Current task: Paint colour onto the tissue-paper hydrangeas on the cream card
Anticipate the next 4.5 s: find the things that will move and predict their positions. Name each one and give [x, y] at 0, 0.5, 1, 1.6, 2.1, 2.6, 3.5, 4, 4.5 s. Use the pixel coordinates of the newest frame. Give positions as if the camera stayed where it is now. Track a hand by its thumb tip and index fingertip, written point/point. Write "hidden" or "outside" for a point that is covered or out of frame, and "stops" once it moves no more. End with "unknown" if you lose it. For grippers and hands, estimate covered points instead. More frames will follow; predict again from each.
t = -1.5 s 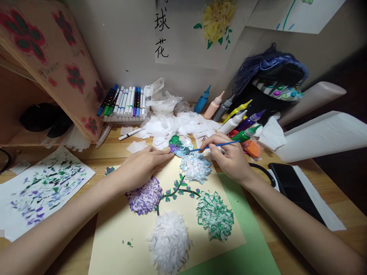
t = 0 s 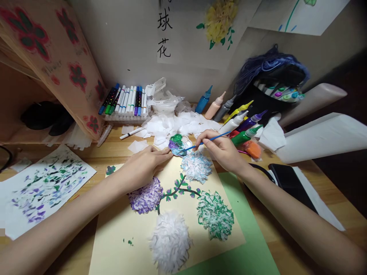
thin blue paintbrush: [208, 141] [206, 141] [247, 157] [244, 165] [245, 167] [243, 168] [215, 153] [211, 153] [212, 149]
right hand: [202, 139]/[197, 147] [205, 136]/[200, 143] [244, 153]/[239, 156] [238, 163]/[233, 166] [241, 166]/[232, 168] [236, 168]/[228, 169] [214, 153]/[205, 155] [207, 154]/[199, 155] [210, 146]/[202, 151]

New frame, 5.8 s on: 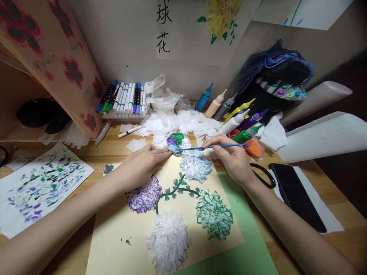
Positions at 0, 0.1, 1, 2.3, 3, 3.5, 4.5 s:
thin blue paintbrush: [214, 147] [215, 147] [209, 148] [231, 143] [236, 149] [236, 153] [282, 204]
left hand: [160, 163]/[174, 153] [160, 163]/[175, 153] [160, 163]/[174, 154] [161, 164]/[173, 157] [161, 164]/[173, 157] [161, 163]/[173, 156] [64, 239]/[83, 216]
right hand: [212, 144]/[204, 149] [212, 145]/[204, 150] [204, 147]/[196, 150] [230, 138]/[222, 144] [233, 145]/[224, 155] [232, 148]/[226, 158] [294, 204]/[278, 204]

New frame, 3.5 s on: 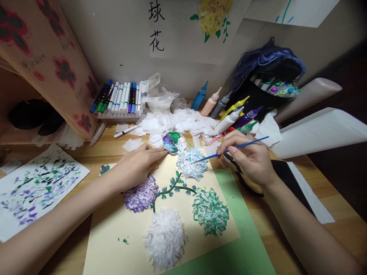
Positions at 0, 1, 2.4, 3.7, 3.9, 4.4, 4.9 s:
thin blue paintbrush: [230, 150] [275, 199] hidden hidden hidden [255, 178] [68, 176]
small paint-smeared palette: [174, 143] [171, 144] [171, 144] [176, 136] [177, 134] [49, 221] [34, 228]
left hand: [157, 162]/[169, 155] [59, 240]/[79, 217] outside/[113, 274] unknown
right hand: [226, 146]/[220, 156] [286, 199]/[271, 198] unknown

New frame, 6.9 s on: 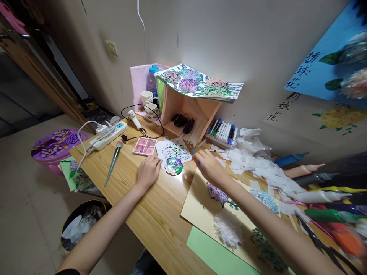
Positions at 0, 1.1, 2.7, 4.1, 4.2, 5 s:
thin blue paintbrush: [193, 153] [262, 171] [186, 181] stops
small paint-smeared palette: [173, 165] [177, 164] [183, 156] [191, 161] [189, 165] [194, 174]
white paint squeeze bottle: [313, 196] [313, 196] [313, 196] [235, 149] [224, 153] [200, 160]
left hand: [161, 161]/[161, 164] [172, 169]/[167, 174] [178, 161]/[172, 161] [187, 156]/[185, 155] [186, 161]/[185, 161] [204, 163]/[202, 158]
right hand: [195, 159]/[193, 164] [259, 171]/[246, 170] [236, 178]/[228, 173] [240, 154]/[234, 145] [226, 155]/[223, 148] [198, 166]/[200, 162]

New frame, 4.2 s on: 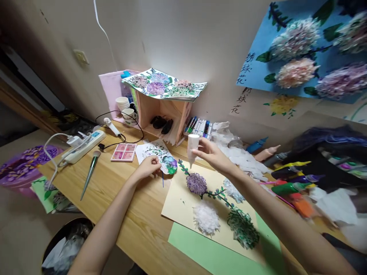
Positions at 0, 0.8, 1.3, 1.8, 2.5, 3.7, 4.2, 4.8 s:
white paint squeeze bottle: [193, 148] [174, 159] [174, 160] [174, 160] [173, 160] [173, 161] [174, 161] [178, 156]
left hand: [165, 161]/[164, 161] [176, 161]/[175, 156] [173, 162]/[174, 159] [172, 162]/[173, 160] [170, 162]/[172, 160] [168, 163]/[171, 162] [168, 163]/[171, 162] [174, 158]/[177, 155]
right hand: [192, 150]/[191, 144] [171, 165]/[175, 160] [173, 164]/[175, 163] [172, 164]/[176, 164] [172, 165]/[176, 164] [175, 165]/[176, 165] [174, 165]/[176, 165] [175, 159]/[181, 158]

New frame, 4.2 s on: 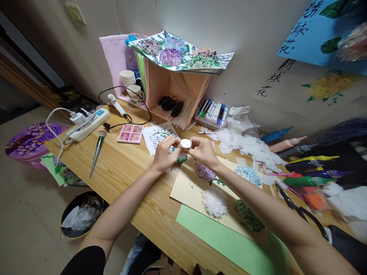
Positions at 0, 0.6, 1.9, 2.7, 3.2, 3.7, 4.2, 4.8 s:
white paint squeeze bottle: [185, 146] [191, 140] [189, 141] [251, 143] [315, 152] [330, 155] [303, 149] [295, 162]
left hand: [179, 147]/[183, 146] [186, 143]/[190, 140] [183, 142]/[188, 141] [265, 155]/[263, 144] [344, 175]/[331, 166] outside/[341, 167] [317, 156]/[312, 148] [280, 153]/[281, 153]
right hand: [185, 150]/[188, 150] [187, 144]/[194, 143] [189, 143]/[194, 144] [269, 148]/[254, 142] [320, 167]/[300, 154] [335, 167]/[311, 158] outside outside

